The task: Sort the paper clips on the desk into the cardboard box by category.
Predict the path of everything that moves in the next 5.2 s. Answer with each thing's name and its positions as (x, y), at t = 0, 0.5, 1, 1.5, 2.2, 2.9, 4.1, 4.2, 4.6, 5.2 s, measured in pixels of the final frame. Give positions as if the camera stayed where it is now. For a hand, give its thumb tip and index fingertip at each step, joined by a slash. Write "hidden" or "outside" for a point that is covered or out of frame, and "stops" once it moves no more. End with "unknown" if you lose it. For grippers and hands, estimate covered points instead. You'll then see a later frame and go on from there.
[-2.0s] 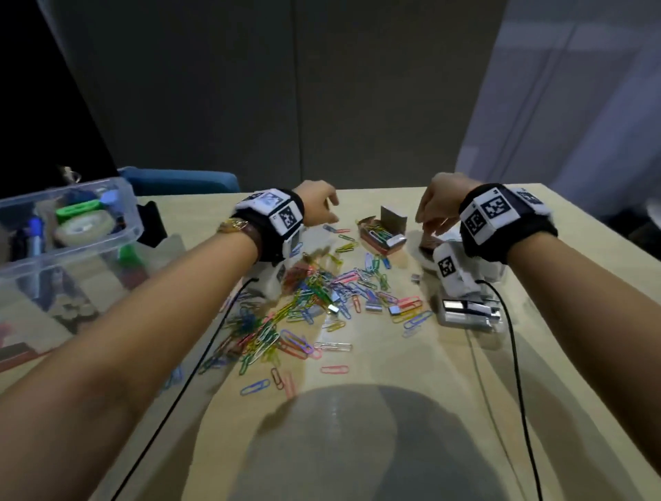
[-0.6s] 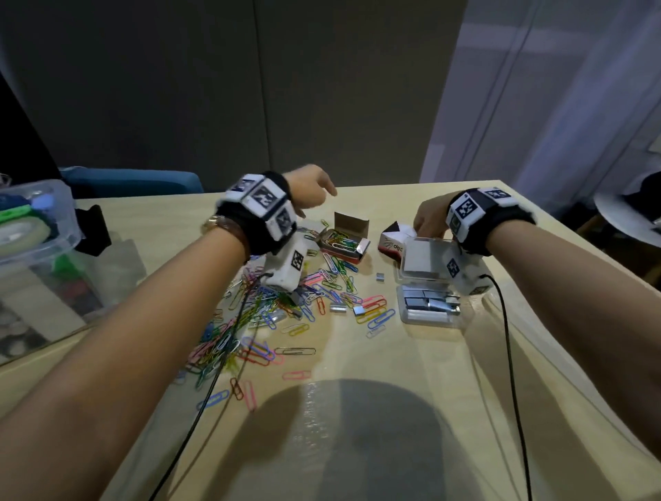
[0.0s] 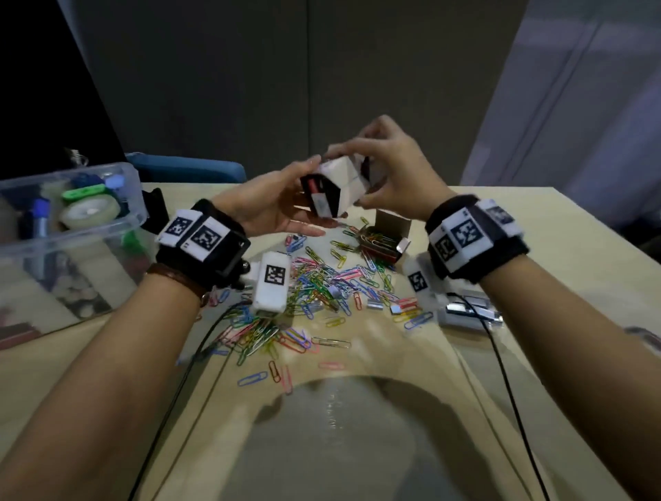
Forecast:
red and white paper clip box: (333, 188) (297, 197) (290, 186) (269, 191) (265, 245) (279, 257) (294, 267) (291, 266) (237, 240) (219, 224)
bunch of colored paper clips: hidden hidden hidden hidden (314, 264) (280, 208) hidden hidden hidden hidden
left hand: (320, 163)/(335, 193) (303, 231)/(285, 189) (299, 175)/(295, 165) (277, 183)/(255, 172) (258, 195)/(241, 226) (269, 214)/(271, 233) (286, 267)/(261, 212) (283, 265)/(255, 213) (233, 233)/(202, 189) (213, 217)/(179, 169)
right hand: (351, 198)/(334, 153) (330, 145)/(319, 144) (314, 153)/(311, 101) (310, 160)/(319, 152) (312, 269)/(304, 265) (278, 207)/(275, 200) (288, 234)/(279, 221) (286, 225)/(275, 220) (330, 210)/(332, 210) (299, 217)/(292, 214)

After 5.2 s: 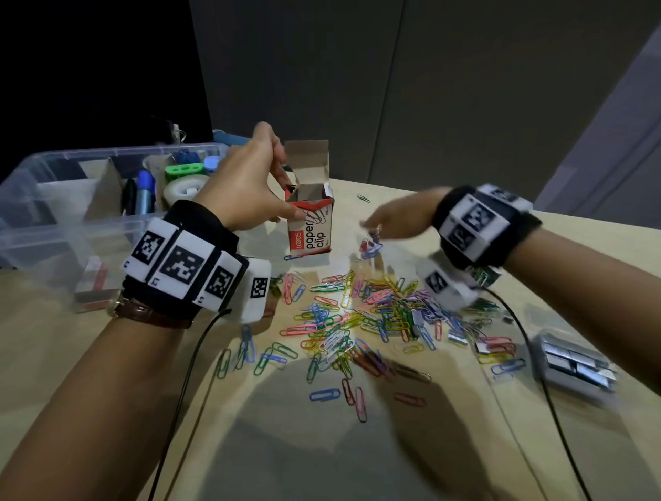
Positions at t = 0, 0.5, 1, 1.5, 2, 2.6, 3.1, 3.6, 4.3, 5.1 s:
red and white paper clip box: (310, 222) (310, 223) (332, 264) (328, 265) (335, 267) (344, 273) (343, 272) (345, 274) (352, 279) (295, 218)
pile of colored paper clips: (364, 315) (364, 315) (357, 333) (362, 340) (362, 340) (362, 340) (362, 340) (362, 340) (362, 340) (357, 331)
bunch of pink and blue paper clips: hidden hidden hidden (376, 302) (394, 229) hidden hidden hidden hidden hidden
bunch of colored paper clips: hidden hidden hidden hidden hidden hidden hidden (398, 283) (352, 248) hidden
left hand: (307, 215)/(284, 161) (307, 215)/(282, 164) (331, 256)/(319, 201) (322, 259)/(335, 194) (330, 265)/(334, 212) (345, 265)/(340, 211) (343, 269)/(342, 220) (344, 270)/(346, 220) (349, 274)/(348, 217) (293, 215)/(291, 147)
right hand: (385, 225)/(373, 218) (360, 223)/(364, 210) (389, 302)/(360, 288) (385, 317)/(387, 302) (395, 249)/(383, 245) (346, 233)/(346, 226) (423, 271)/(449, 281) (403, 295)/(402, 290) (356, 254)/(354, 245) (348, 279)/(317, 254)

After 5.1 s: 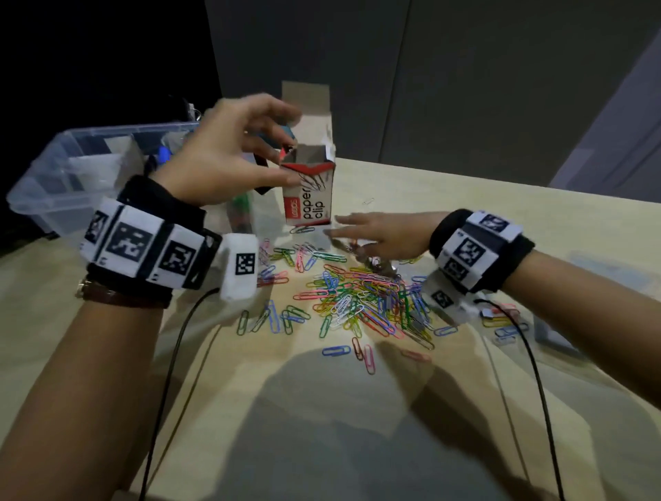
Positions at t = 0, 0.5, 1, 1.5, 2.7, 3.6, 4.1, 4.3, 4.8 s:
red and white paper clip box: (308, 186) (282, 167) (287, 171) (315, 192) (348, 241) (356, 251) (360, 256) stops
pile of colored paper clips: (367, 297) (346, 301) (340, 307) (375, 307) (396, 301) stops
bunch of colored paper clips: hidden hidden hidden hidden (405, 218) (354, 214) (353, 224) (352, 226) (355, 230)
left hand: (307, 181)/(304, 118) (271, 157)/(260, 101) (274, 162)/(263, 112) (308, 183)/(300, 126) (343, 236)/(338, 181) (354, 245)/(342, 190) (354, 251)/(343, 181) (357, 249)/(346, 181) (361, 239)/(345, 180)
right hand: (358, 251)/(328, 227) (290, 286)/(275, 268) (265, 294)/(250, 282) (354, 313)/(318, 289) (401, 225)/(390, 213) (360, 216)/(350, 205) (364, 231)/(353, 211) (360, 218)/(355, 210) (367, 232)/(347, 212)

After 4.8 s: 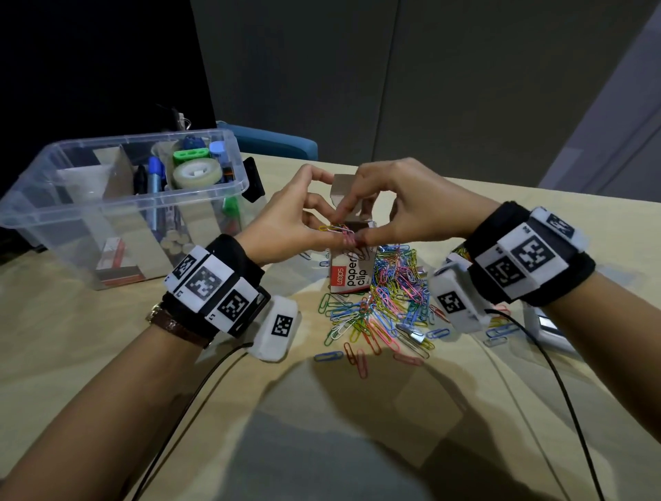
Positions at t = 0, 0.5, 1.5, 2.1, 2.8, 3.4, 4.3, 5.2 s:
red and white paper clip box: (352, 262) (349, 256) (344, 250) (346, 251) (346, 252) (348, 256) (332, 237) (337, 243)
bunch of blue and red paper clips: hidden hidden hidden hidden hidden hidden (392, 256) (413, 207)
left hand: (351, 244)/(335, 187) (344, 252)/(336, 193) (336, 244)/(324, 178) (339, 249)/(323, 180) (339, 248)/(325, 180) (342, 250)/(330, 183) (327, 229)/(307, 169) (331, 236)/(315, 173)
right hand: (357, 238)/(337, 219) (381, 213)/(399, 217) (400, 219)/(387, 219) (390, 267)/(431, 262) (409, 212)/(403, 207) (355, 227)/(351, 215) (400, 251)/(394, 247) (414, 201)/(402, 186)

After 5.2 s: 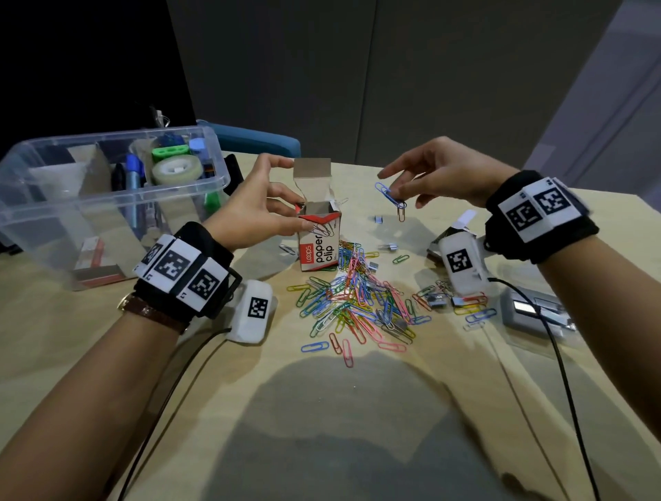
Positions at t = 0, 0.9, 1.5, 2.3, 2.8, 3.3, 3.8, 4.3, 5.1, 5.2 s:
red and white paper clip box: (319, 237) (291, 179) (301, 199) (325, 236) stops
bunch of colored paper clips: hidden hidden (355, 277) (364, 198) (331, 195) hidden hidden hidden hidden hidden
bunch of yellow and pink paper clips: hidden hidden hidden hidden hidden hidden (361, 269) (348, 175) hidden hidden
left hand: (313, 229)/(296, 168) (290, 171)/(246, 119) (297, 185)/(262, 132) (317, 228)/(297, 178) (318, 233)/(300, 183) (318, 233)/(302, 174) (317, 229)/(298, 177) (318, 231)/(301, 179) (321, 219)/(295, 175) (321, 215)/(297, 176)
right hand: (393, 193)/(382, 180) (352, 198)/(341, 197) (362, 313)/(324, 275) (361, 190)/(354, 188) (331, 194)/(325, 181) (359, 184)/(355, 184) (367, 289)/(362, 268) (349, 186)/(342, 169) (354, 196)/(356, 207) (349, 207)/(346, 216)

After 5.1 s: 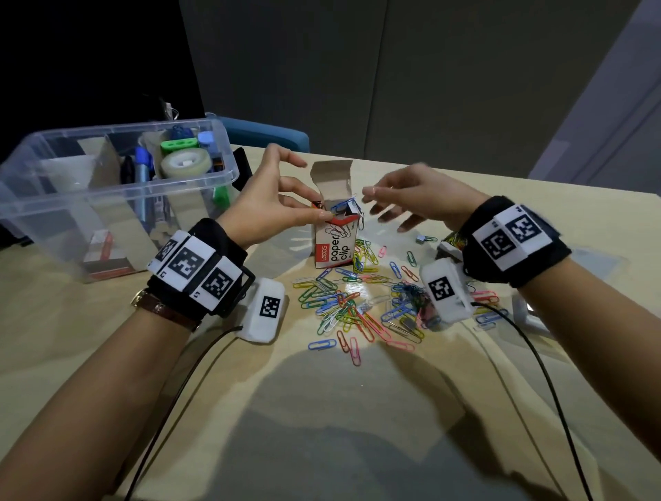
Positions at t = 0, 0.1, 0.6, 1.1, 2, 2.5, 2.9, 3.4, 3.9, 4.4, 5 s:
red and white paper clip box: (336, 237) (336, 237) (335, 236) (334, 240) (311, 202) (308, 208) (311, 214) (322, 233) (330, 240) (330, 237) (332, 243)
bunch of colored paper clips: hidden hidden hidden hidden hidden hidden (342, 293) (350, 238) (319, 204) (330, 166) hidden
left hand: (330, 215)/(305, 169) (330, 211)/(307, 171) (319, 171)/(324, 181) (313, 189)/(325, 179) (313, 199)/(304, 158) (308, 200)/(298, 154) (311, 206)/(299, 161) (321, 226)/(314, 183) (328, 234)/(321, 186) (328, 230)/(322, 190) (325, 242)/(304, 196)
right hand: (365, 192)/(366, 203) (360, 203)/(356, 213) (353, 181)/(355, 179) (341, 209)/(323, 214) (362, 234)/(360, 248) (331, 304)/(321, 276) (339, 307)/(330, 292) (358, 236)/(346, 232) (329, 207)/(325, 196) (337, 163)/(320, 151) (316, 220)/(318, 217)

